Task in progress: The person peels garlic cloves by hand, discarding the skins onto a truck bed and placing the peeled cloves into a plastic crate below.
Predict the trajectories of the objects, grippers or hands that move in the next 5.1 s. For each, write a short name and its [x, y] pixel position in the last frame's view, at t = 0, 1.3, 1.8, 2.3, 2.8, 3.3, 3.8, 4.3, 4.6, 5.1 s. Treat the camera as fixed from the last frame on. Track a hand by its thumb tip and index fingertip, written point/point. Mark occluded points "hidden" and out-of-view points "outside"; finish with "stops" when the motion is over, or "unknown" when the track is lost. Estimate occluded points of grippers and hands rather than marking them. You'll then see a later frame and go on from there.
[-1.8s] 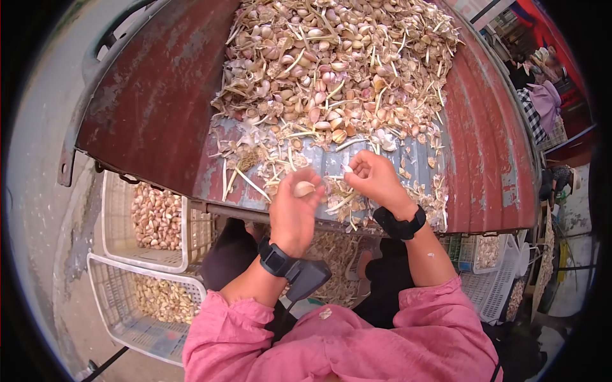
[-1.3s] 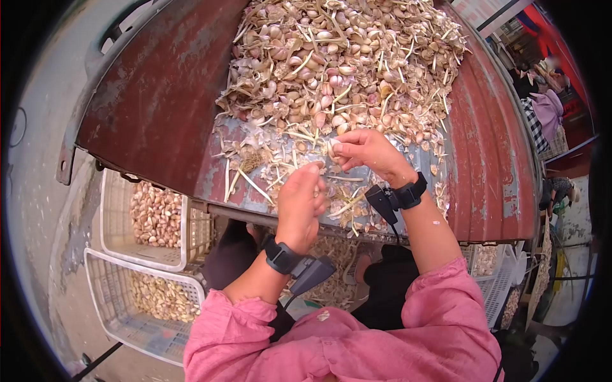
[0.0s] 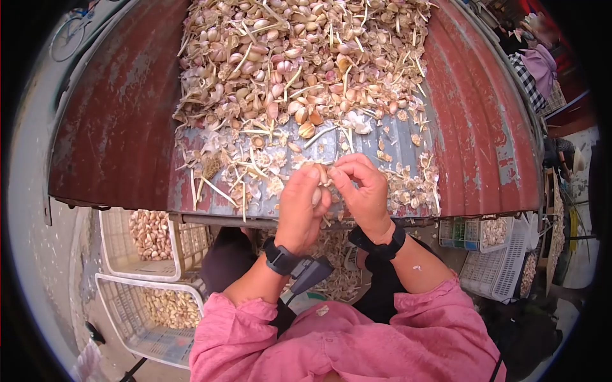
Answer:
handful of garlic cloves: [317, 197] [286, 202] [295, 202] [306, 202] [317, 202] hidden hidden hidden [116, 282] hidden
papery garlic piece: [320, 174] [290, 188] hidden hidden hidden hidden hidden hidden hidden hidden
yellowish garlic clove: [306, 130] [306, 130] [313, 166] [336, 188] [364, 179] [342, 198] [362, 169] [361, 165] [349, 181] [274, 243]
left hand: [312, 169]/[320, 163] [270, 174]/[288, 169] [306, 174]/[307, 162] [325, 185]/[324, 173] [315, 173]/[329, 164] [338, 199]/[346, 186] outside outside [123, 273]/[94, 260] [260, 268]/[256, 244]
right hand: [332, 175]/[333, 168] [297, 158]/[303, 146] [312, 173]/[311, 162] [351, 188]/[340, 180] [373, 170]/[350, 165] [356, 189]/[352, 180] [363, 156]/[359, 156] [361, 164]/[353, 162] [349, 177]/[342, 178] [278, 251]/[276, 242]

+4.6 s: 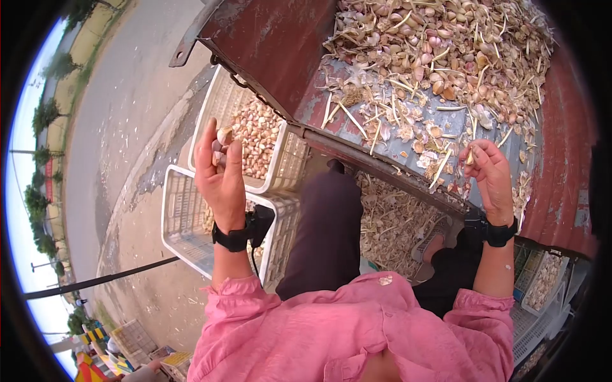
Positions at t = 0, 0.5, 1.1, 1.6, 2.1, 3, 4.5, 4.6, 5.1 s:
yellowish garlic clove: [470, 158] [401, 174] hidden hidden hidden hidden hidden hidden hidden
tan garlic clove: hidden hidden hidden hidden [449, 114] [474, 161] hidden hidden hidden
large pale garlic clove: hidden hidden hidden hidden hidden hidden [477, 108] [474, 122] [543, 277]
left hand: [237, 143]/[204, 124] [390, 187]/[393, 165] outside outside [445, 344]/[477, 351] [471, 168]/[474, 152] [445, 129]/[450, 139] [445, 127]/[452, 137] [457, 133]/[464, 139]
right hand: [478, 148]/[471, 147] [413, 177]/[413, 169] [392, 156]/[387, 126] [467, 132]/[461, 121] [447, 124]/[450, 116] [484, 165]/[477, 155] [480, 115]/[482, 112] [476, 129]/[478, 125] [537, 275]/[539, 255]

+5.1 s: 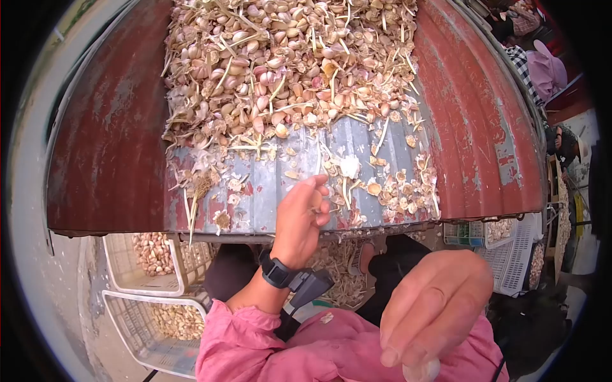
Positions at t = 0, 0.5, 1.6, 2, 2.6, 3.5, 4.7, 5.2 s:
large pale garlic clove: [424, 370] hidden [314, 192] [358, 339] hidden hidden hidden hidden
white-skinned garlic piece: hidden hidden hidden hidden hidden [333, 203] [325, 189] [348, 163]
small bunch of garlic cloves: hidden hidden hidden hidden hidden hidden [298, 201] [309, 216]
left hand: [309, 181]/[322, 180] [314, 184]/[327, 182] [299, 187]/[314, 181] [341, 347]/[366, 316] outside [335, 204]/[342, 199] [318, 191]/[320, 184] [304, 183]/[312, 184]
right hand: [420, 360]/[407, 355] outside [324, 202]/[311, 181] [363, 146]/[352, 137] [253, 130]/[251, 121] [343, 191]/[346, 194] [335, 193]/[325, 178] [360, 162]/[346, 154]

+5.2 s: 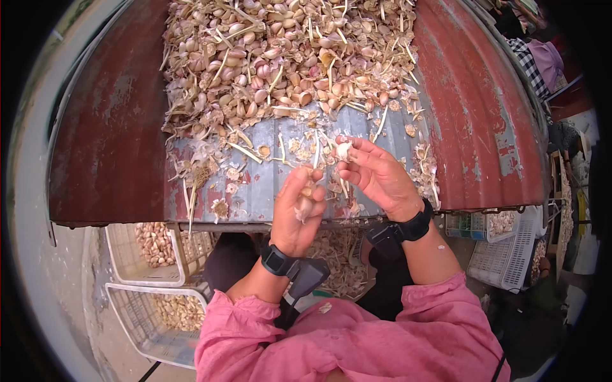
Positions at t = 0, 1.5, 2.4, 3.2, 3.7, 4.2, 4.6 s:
white-skinned garlic piece: [343, 151] [337, 187] [324, 175] hidden hidden hidden hidden
small bunch of garlic cloves: [304, 203] hidden hidden [243, 208] [214, 196] hidden hidden
left hand: [299, 171]/[306, 172] [332, 199]/[330, 185] [328, 177]/[320, 168] [240, 188]/[252, 193] [205, 173]/[213, 171] unknown
right hand: [355, 150]/[341, 142] [342, 189]/[337, 185] [339, 171]/[327, 173] [312, 272]/[308, 272] [291, 260]/[290, 259] [296, 257]/[296, 258] [309, 270]/[311, 269]

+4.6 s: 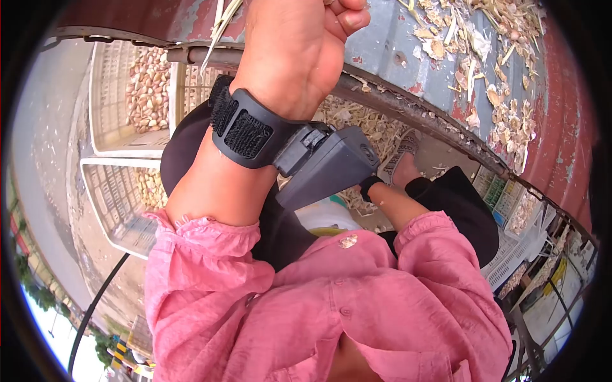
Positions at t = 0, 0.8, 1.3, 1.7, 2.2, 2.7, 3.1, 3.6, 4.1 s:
small bunch of garlic cloves: hidden hidden hidden hidden [463, 53] [445, 33] [442, 34] [436, 24] [424, 23]
left hand: outside outside outside outside [452, 15]/[478, 37] outside/[449, 11] outside/[450, 13] outside/[443, 2] outside/[444, 2]
right hand: [337, 168]/[339, 168] [343, 164]/[341, 155] [346, 163]/[343, 156] [365, 165]/[365, 162] [570, 129]/[552, 114] outside [482, 22]/[482, 19] [472, 13]/[475, 13] [512, 236]/[507, 233]

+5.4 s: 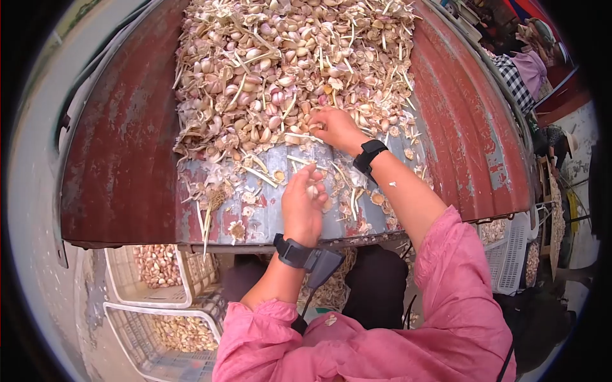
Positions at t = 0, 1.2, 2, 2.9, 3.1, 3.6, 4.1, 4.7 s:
small bunch of garlic cloves: [313, 191] hidden [333, 205] [338, 205] [340, 205] hidden hidden hidden
slender garlic clove: [315, 126] [348, 188] hidden [354, 191] [346, 187] hidden hidden hidden
cream garlic clove: hidden hidden hidden hidden hidden [344, 151] [339, 160] [348, 179]
left hand: [305, 172]/[311, 167] [341, 181]/[348, 188] [330, 182]/[338, 181] [350, 181]/[355, 185] [343, 178]/[350, 175] [327, 176]/[326, 168] [325, 174]/[325, 168] [349, 183]/[348, 173]
right hand: [318, 131]/[314, 119] [380, 178]/[372, 172] [347, 168]/[342, 156] [362, 180]/[357, 166] [369, 164]/[364, 154] [353, 150]/[348, 143] [338, 161]/[335, 154] [354, 183]/[352, 180]

